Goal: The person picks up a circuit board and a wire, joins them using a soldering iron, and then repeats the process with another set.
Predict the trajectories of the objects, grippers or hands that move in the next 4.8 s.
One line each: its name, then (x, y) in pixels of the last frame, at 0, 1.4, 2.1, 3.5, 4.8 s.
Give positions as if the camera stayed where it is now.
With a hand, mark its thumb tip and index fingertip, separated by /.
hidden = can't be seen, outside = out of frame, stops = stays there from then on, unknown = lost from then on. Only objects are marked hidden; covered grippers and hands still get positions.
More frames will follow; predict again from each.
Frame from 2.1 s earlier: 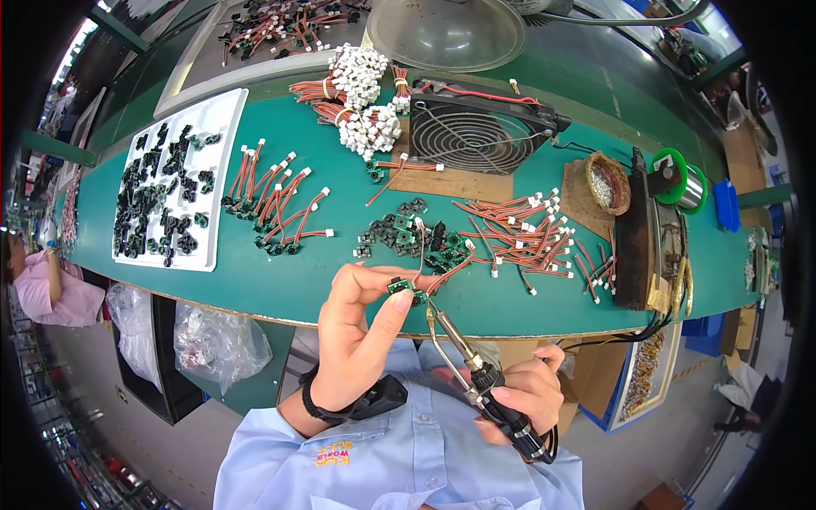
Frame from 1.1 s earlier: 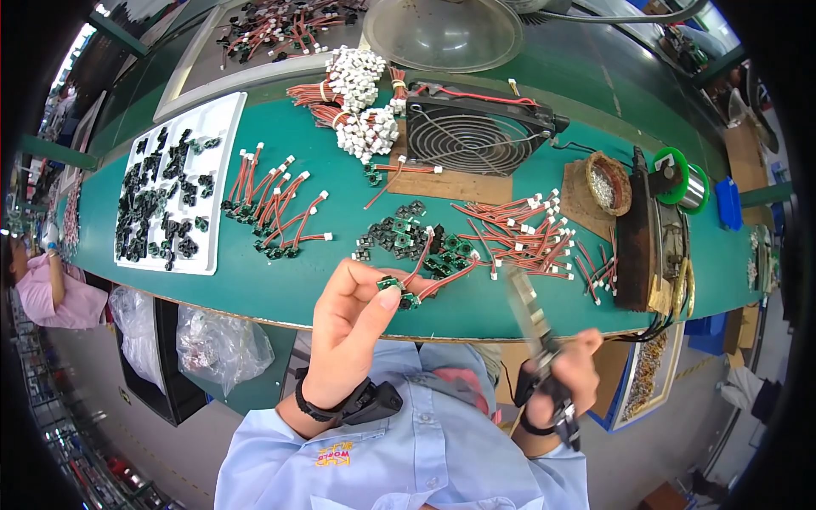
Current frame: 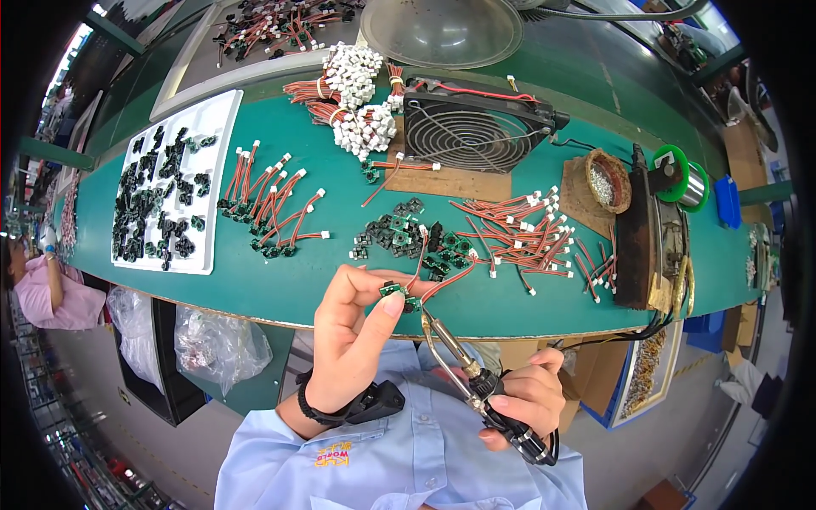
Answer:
black soldering iron with solder feed tube: (486, 384) (531, 269) (555, 299) (540, 305) (507, 309)
red and black wire with white connector: hidden (480, 252) (483, 339) hidden (463, 378)
left hand: (398, 300)/(390, 293) (355, 303)/(345, 276) (440, 345)/(445, 338) (436, 291)/(419, 274) (426, 356)/(459, 345)
right hand: (468, 431)/(484, 401) (499, 282)/(514, 274) (496, 357)/(539, 334) (494, 355)/(530, 342) (458, 380)/(496, 363)

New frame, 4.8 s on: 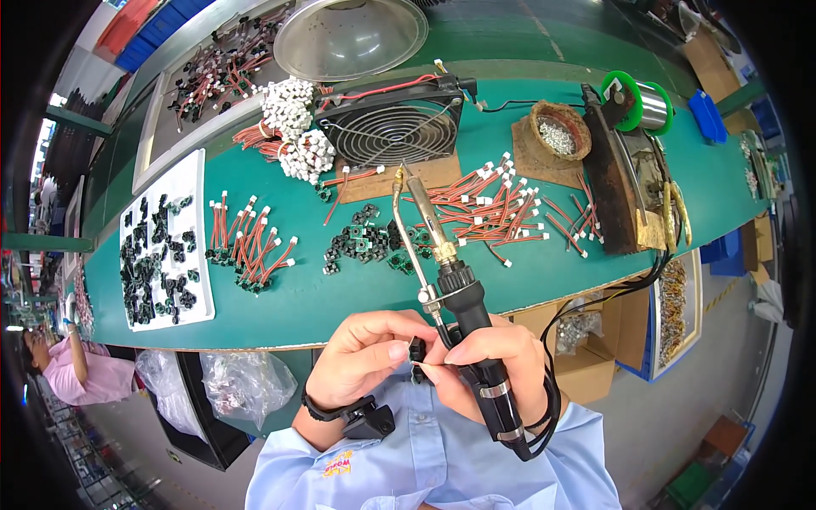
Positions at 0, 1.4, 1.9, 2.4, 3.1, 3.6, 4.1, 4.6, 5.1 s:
black soldering iron with solder feed tube: (460, 288) (462, 288) (459, 286) (456, 283) (454, 286) (449, 296) (452, 302) (465, 280) (505, 329)
small green circuit board: (417, 354) (420, 355) (420, 354) (420, 353) (419, 353) (421, 354) (425, 355) (429, 361) (392, 311)
red and black wire with white connector: (430, 365) (432, 361) (431, 360) (432, 357) (430, 359) (431, 365) (435, 367) (446, 352) (426, 280)
left hand: (396, 350)/(427, 333) (404, 350)/(421, 337) (405, 352)/(426, 334) (404, 351)/(432, 329) (409, 351)/(423, 337) (406, 353)/(420, 337) (410, 352)/(424, 341) (414, 360)/(420, 345) (388, 310)/(374, 304)
right hand: (432, 368)/(453, 344) (435, 363)/(456, 340) (435, 359)/(455, 340) (436, 359)/(461, 333) (436, 359)/(455, 337) (444, 371)/(453, 349) (445, 376)/(451, 358) (442, 360)/(469, 327) (485, 391)/(522, 339)

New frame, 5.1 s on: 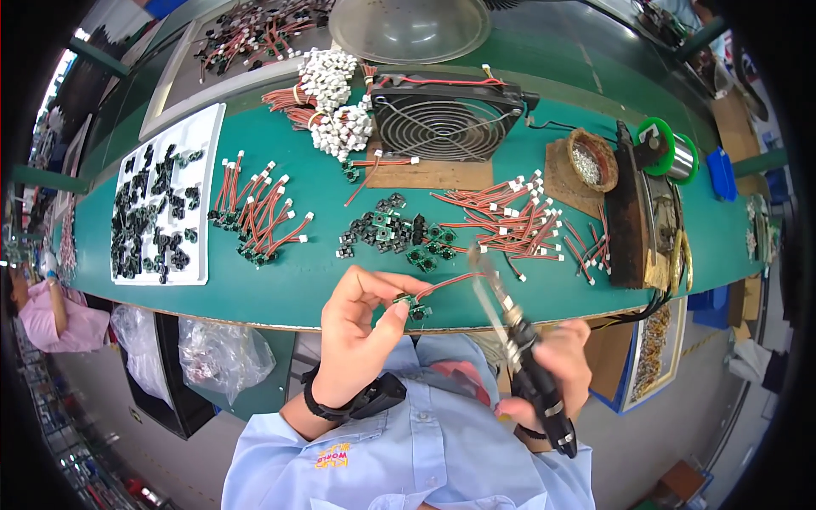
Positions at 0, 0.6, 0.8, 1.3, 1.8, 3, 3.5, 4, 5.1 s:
black soldering iron with solder feed tube: (523, 342) (486, 374) (486, 374) (487, 375) (485, 378) (572, 325) (560, 268) (576, 281) (495, 296)
small green circuit board: (412, 307) (409, 302) (409, 302) (409, 304) hidden (418, 321) (396, 308) (400, 320) hidden
red and black wire with white connector: (451, 280) (455, 275) (454, 275) (452, 276) hidden (471, 302) (444, 282) (439, 335) hidden
red and black wire with white connector: (513, 266) (513, 266) (513, 266) (513, 266) (513, 266) (513, 266) (513, 266) (503, 290) (456, 336)
right hand: (493, 399)/(538, 354) (474, 412)/(496, 382) (473, 417)/(500, 381) (475, 409)/(493, 383) (472, 411)/(486, 393) (548, 362)/(582, 329) (533, 269)/(550, 263) (525, 319)/(561, 305) (464, 345)/(484, 331)

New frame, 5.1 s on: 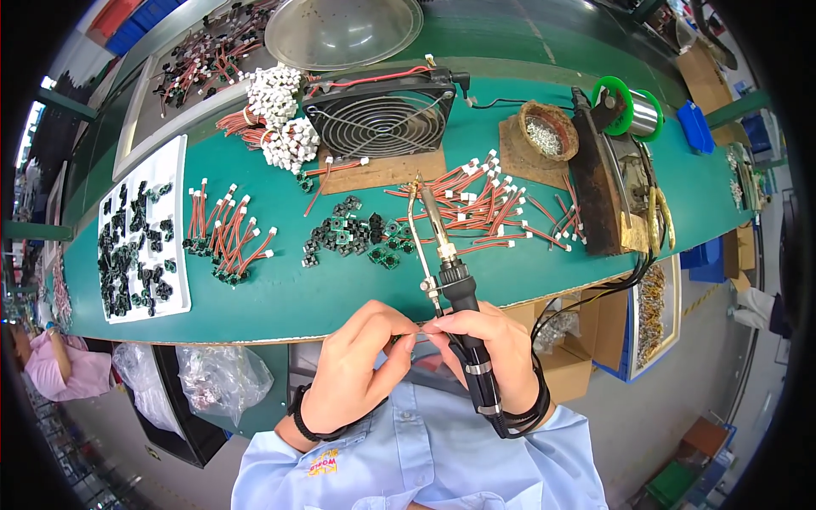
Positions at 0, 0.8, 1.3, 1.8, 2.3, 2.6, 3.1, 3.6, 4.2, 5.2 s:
black soldering iron with solder feed tube: (456, 283) (462, 269) (429, 277) (423, 279) (420, 280) (418, 281) (421, 281) (424, 278) (459, 265) (464, 370)
small green circuit board: hidden (395, 332) (381, 339) (383, 339) (385, 339) (383, 340) (386, 340) (385, 340) (385, 337) (351, 298)
red and black wire with white connector: hidden (430, 310) (408, 326) (414, 322) (416, 320) (417, 319) (419, 319) (419, 319) (415, 307) (355, 268)
red and black wire with white connector: (422, 329) (423, 346) (392, 359) (390, 362) (391, 361) (392, 360) (394, 361) (397, 359) (416, 343) (396, 268)
left hand: (409, 340)/(409, 335) (389, 343)/(392, 311) (357, 332)/(379, 312) (363, 329)/(386, 312) (365, 333)/(384, 311) (363, 335)/(381, 310) (364, 337)/(386, 314) (370, 339)/(387, 308) (380, 335)/(385, 323) (353, 298)/(344, 298)
right hand: (435, 336)/(447, 320) (432, 349)/(466, 307) (402, 366)/(430, 325) (403, 368)/(421, 327) unknown

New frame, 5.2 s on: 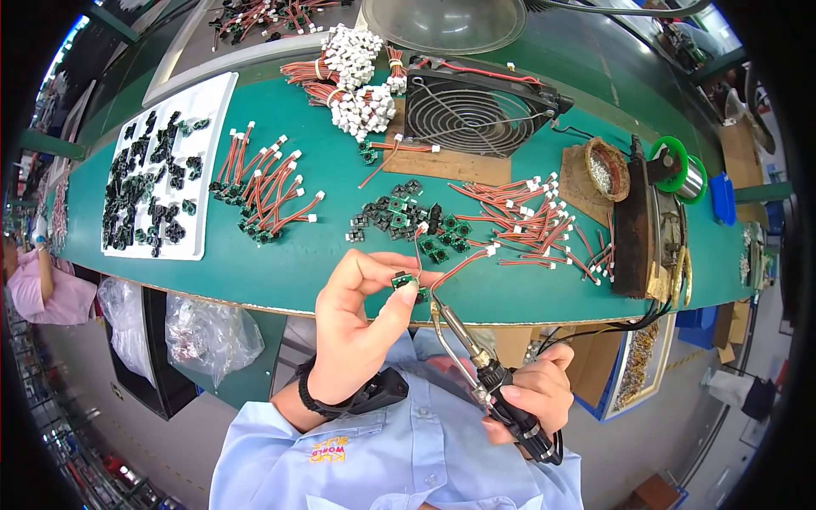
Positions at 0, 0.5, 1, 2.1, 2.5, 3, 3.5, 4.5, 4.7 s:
black soldering iron with solder feed tube: (493, 379) (494, 379) (492, 381) (492, 385) (593, 319) (579, 272) (536, 260) (527, 303) (518, 303)
small green circuit board: (409, 287) (409, 290) (410, 293) (411, 294) (407, 298) (266, 228) (265, 216) stops
red and black wire with white connector: (418, 256) (415, 256) (415, 257) (419, 257) (436, 262) (280, 190) hidden hidden hidden
red and black wire with white connector: (460, 265) (458, 265) (458, 265) (466, 267) (480, 290) (299, 210) (301, 202) stops
red and black wire with white connector: (527, 263) (527, 263) (527, 263) (527, 263) (527, 263) (527, 263) (516, 269) (492, 327) (488, 333)
left hand: (410, 287)/(397, 285) (409, 292)/(395, 292) (412, 298)/(401, 294) (411, 294)/(395, 294) (402, 293)/(395, 290) (268, 237)/(258, 233) (272, 247)/(256, 225) (455, 340)/(466, 333) (453, 342)/(467, 333)
right hand: (473, 415)/(498, 391) (472, 418)/(499, 388) (473, 412)/(498, 393) (473, 422)/(498, 399) (565, 328)/(600, 308) (542, 287)/(557, 273) (518, 289)/(519, 270) (479, 353)/(507, 334) (480, 354)/(504, 336)

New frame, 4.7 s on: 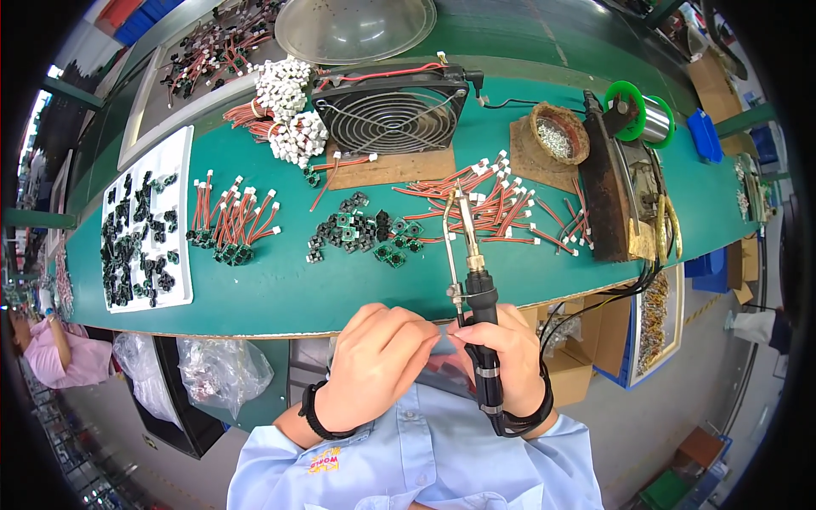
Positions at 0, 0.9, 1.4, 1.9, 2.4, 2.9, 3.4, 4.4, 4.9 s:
black soldering iron with solder feed tube: (481, 291) (471, 264) (461, 267) (457, 268) (452, 275) (447, 273) (445, 273) (439, 265) hidden
small green circuit board: hidden hidden (392, 322) (400, 345) (398, 350) stops
red and black wire with white connector: (445, 328) (445, 326) (446, 325) (430, 348) (421, 352) (426, 350) (429, 349) (430, 345) hidden
left hand: (424, 340)/(432, 330) (368, 271)/(367, 256) (381, 323)/(390, 296) (385, 338)/(402, 317) (380, 340)/(403, 326) stops
right hand: (455, 348)/(466, 328) (442, 308)/(470, 296) (429, 322)/(462, 300) (417, 351)/(459, 321) (409, 358)/(450, 330) (414, 356)/(444, 331) (417, 360)/(446, 327) (408, 356)/(446, 316) unknown

